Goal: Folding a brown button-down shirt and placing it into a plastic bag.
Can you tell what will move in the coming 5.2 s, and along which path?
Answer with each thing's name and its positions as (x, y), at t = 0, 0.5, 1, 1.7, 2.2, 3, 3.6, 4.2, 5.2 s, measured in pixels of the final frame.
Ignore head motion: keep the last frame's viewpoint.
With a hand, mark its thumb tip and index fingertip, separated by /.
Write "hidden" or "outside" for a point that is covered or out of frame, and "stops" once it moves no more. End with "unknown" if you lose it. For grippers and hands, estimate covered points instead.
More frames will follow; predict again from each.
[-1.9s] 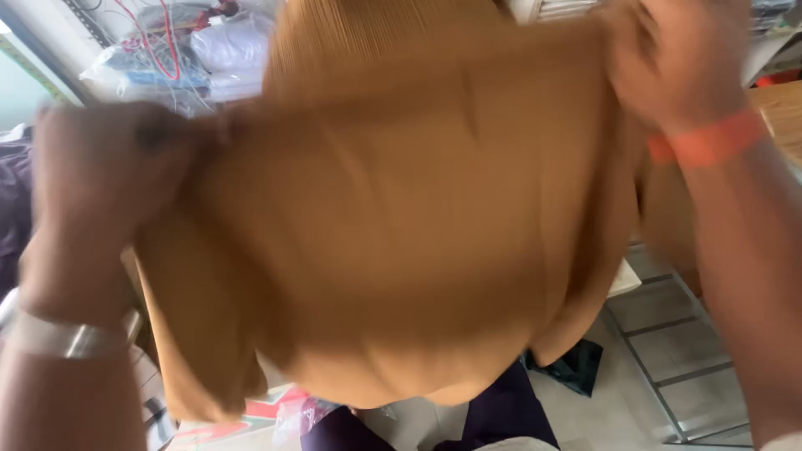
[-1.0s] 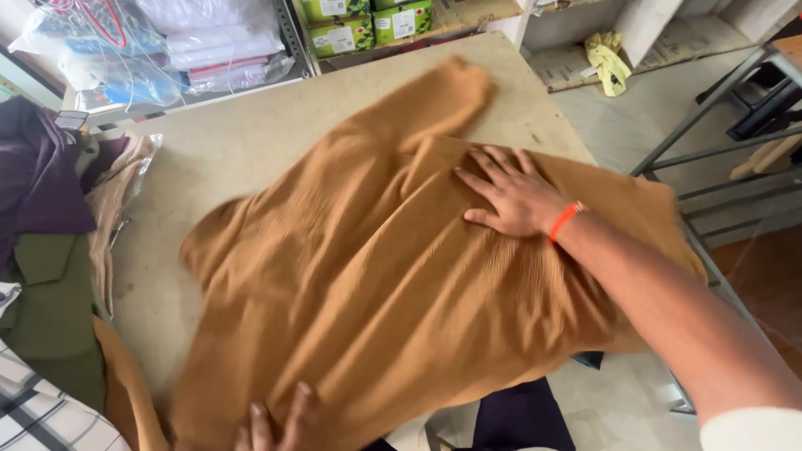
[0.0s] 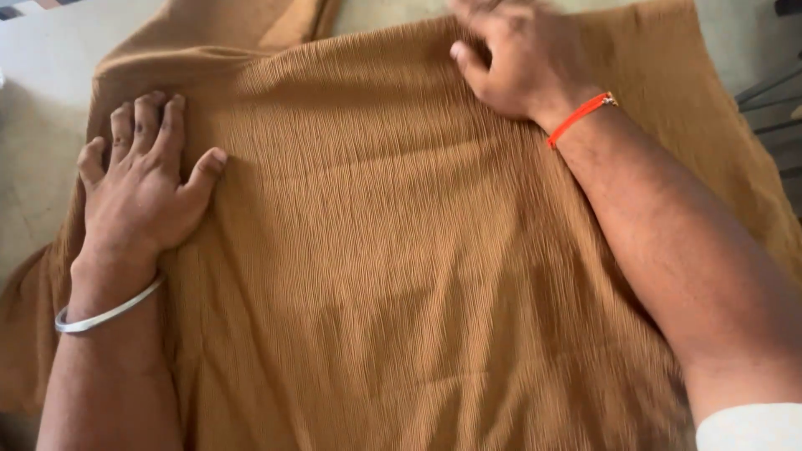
brown button-down shirt: (401, 238) (392, 250) (403, 222) (417, 235) (399, 217) (396, 243) (355, 247) (378, 259) (398, 212)
left hand: (223, 154)/(173, 96) (198, 134)/(148, 77) (195, 134)/(150, 78) (203, 158)/(160, 87) (175, 126)/(118, 74) (162, 141)/(90, 77) outside/(191, 405) outside (91, 285)/(106, 272)
right hand: (458, 53)/(456, 11) (521, 115)/(552, 47) (620, 138)/(639, 77) (668, 167)/(679, 89) (564, 33)/(590, 29) (676, 400)/(684, 322) (720, 344)/(691, 309) (772, 324)/(770, 313) (721, 194)/(715, 190)

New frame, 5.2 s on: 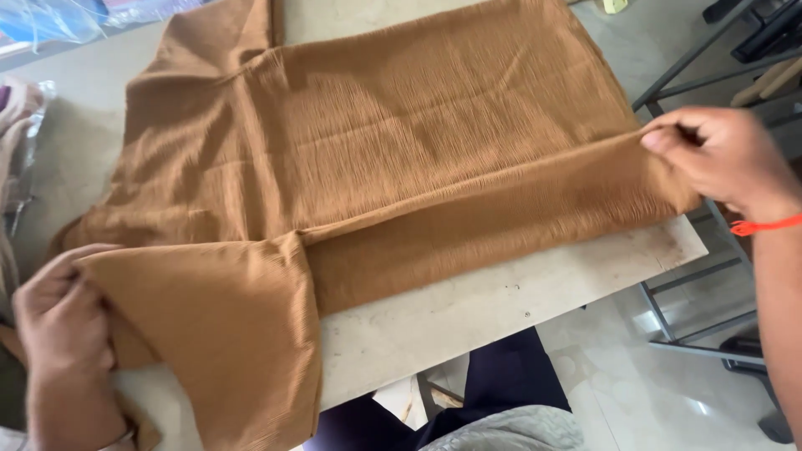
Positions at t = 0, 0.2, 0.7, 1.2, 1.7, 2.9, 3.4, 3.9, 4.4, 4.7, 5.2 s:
brown button-down shirt: (370, 182) (367, 182) (368, 176) (372, 170) (373, 210) (373, 202) (375, 199) (380, 200) (371, 209) (372, 209) (362, 227)
left hand: (101, 265)/(114, 253) (118, 261)/(127, 236) (403, 291)/(408, 230) (385, 267)/(382, 203) (284, 305)/(293, 249) outside/(320, 336) (149, 393)/(171, 341) (211, 109)/(207, 64) (204, 200)/(188, 189) (205, 210)/(200, 204) (190, 204)/(188, 204)
right hand: (647, 146)/(644, 145) (639, 145)/(639, 142) (474, 262)/(451, 209) (569, 184)/(577, 126) (578, 225)/(582, 161) (529, 261)/(517, 198) (528, 259)/(516, 197) (526, 257)/(516, 197) (524, 261)/(508, 197) (328, 160)/(355, 101) (327, 189)/(336, 183)

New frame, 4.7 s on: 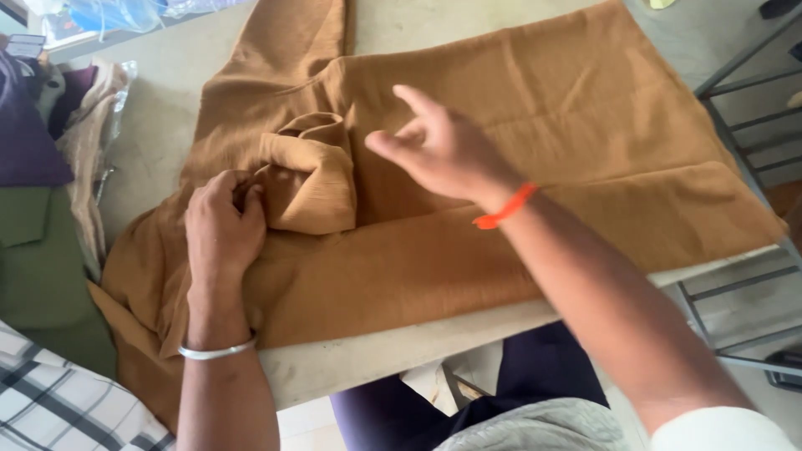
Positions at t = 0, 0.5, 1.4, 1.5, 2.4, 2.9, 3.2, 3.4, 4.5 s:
brown button-down shirt: (407, 194) (399, 209) (394, 200) (393, 200) (395, 202) (392, 203) (388, 201) (388, 202) (400, 200)
left hand: (253, 186)/(248, 180) (241, 180)/(238, 180) (211, 171)/(215, 173) (213, 170)/(216, 173) (221, 173)/(218, 162) (253, 173)/(253, 159) (268, 179)/(268, 160) (264, 179)/(266, 165) (336, 265)/(351, 255)
right hand: (374, 143)/(399, 87) (369, 171)/(377, 166) (377, 169)/(378, 84) (375, 166)/(373, 80) (362, 169)/(353, 149) (372, 176)/(381, 122) (410, 129)/(407, 111) (408, 135)/(409, 57) (469, 116)/(458, 71)

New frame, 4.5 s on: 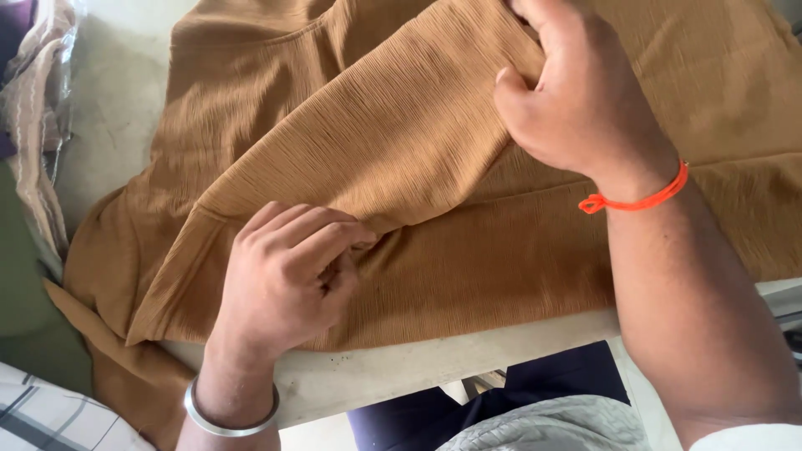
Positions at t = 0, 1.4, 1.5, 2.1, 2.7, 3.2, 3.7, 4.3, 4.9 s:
brown button-down shirt: (420, 175) (401, 170) (403, 169) (410, 172) (411, 176) (412, 174) (395, 220) (402, 211) (415, 215)
left hand: (342, 252)/(360, 241) (420, 241)/(391, 159) (426, 260)/(399, 177) (318, 195)/(330, 151) (340, 191)/(298, 129) (292, 168)/(241, 121) (277, 232)/(213, 190) (193, 112)/(138, 92) (152, 89)/(137, 79)
right hand: (509, 66)/(499, 3) (392, 118)/(371, 75) (392, 143)/(363, 97) (396, 155)/(386, 91) (351, 205)/(348, 129) (348, 212)/(345, 129) (353, 273)/(331, 182) outside outside

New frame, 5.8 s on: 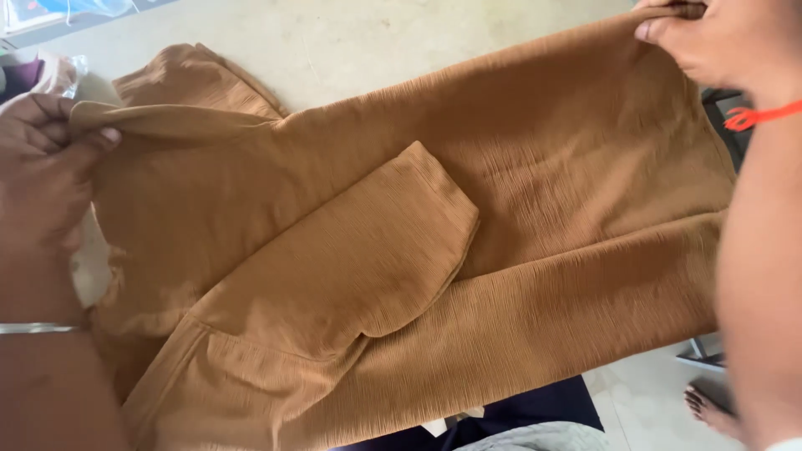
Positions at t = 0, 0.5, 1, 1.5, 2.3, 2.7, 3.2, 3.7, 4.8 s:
brown button-down shirt: (395, 257) (420, 298) (428, 304) (440, 315) (443, 252) (452, 242) (473, 253) (487, 257) (486, 287)
right hand: (661, 22)/(655, 18) (790, 202)/(771, 196) (778, 219)/(752, 216) (589, 267)/(585, 196) (614, 180)/(630, 114) (615, 172)/(631, 113) (610, 173)/(625, 114) (613, 177)/(628, 119) (500, 348)/(493, 298)

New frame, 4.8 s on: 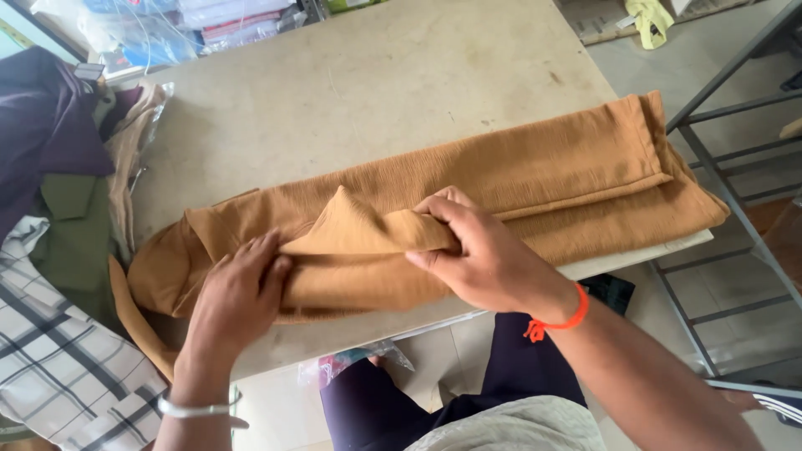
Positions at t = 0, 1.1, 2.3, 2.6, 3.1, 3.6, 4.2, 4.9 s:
brown button-down shirt: (420, 225) (415, 231) (408, 228) (413, 216) (408, 220) (433, 175) (413, 169) (414, 157)
left hand: (282, 252)/(275, 223) (348, 202)/(346, 175) (377, 204)/(352, 147) (389, 190)/(361, 152) (347, 199)/(313, 161) (225, 177)/(202, 150) (230, 174)/(206, 155) (376, 212)/(382, 189)
right hand: (414, 247)/(414, 220) (450, 254)/(422, 220) (469, 237)/(478, 168) (471, 234)/(490, 162) (394, 263)/(373, 211) (395, 196)/(400, 147) (398, 156)/(401, 103) (419, 136)/(427, 70)

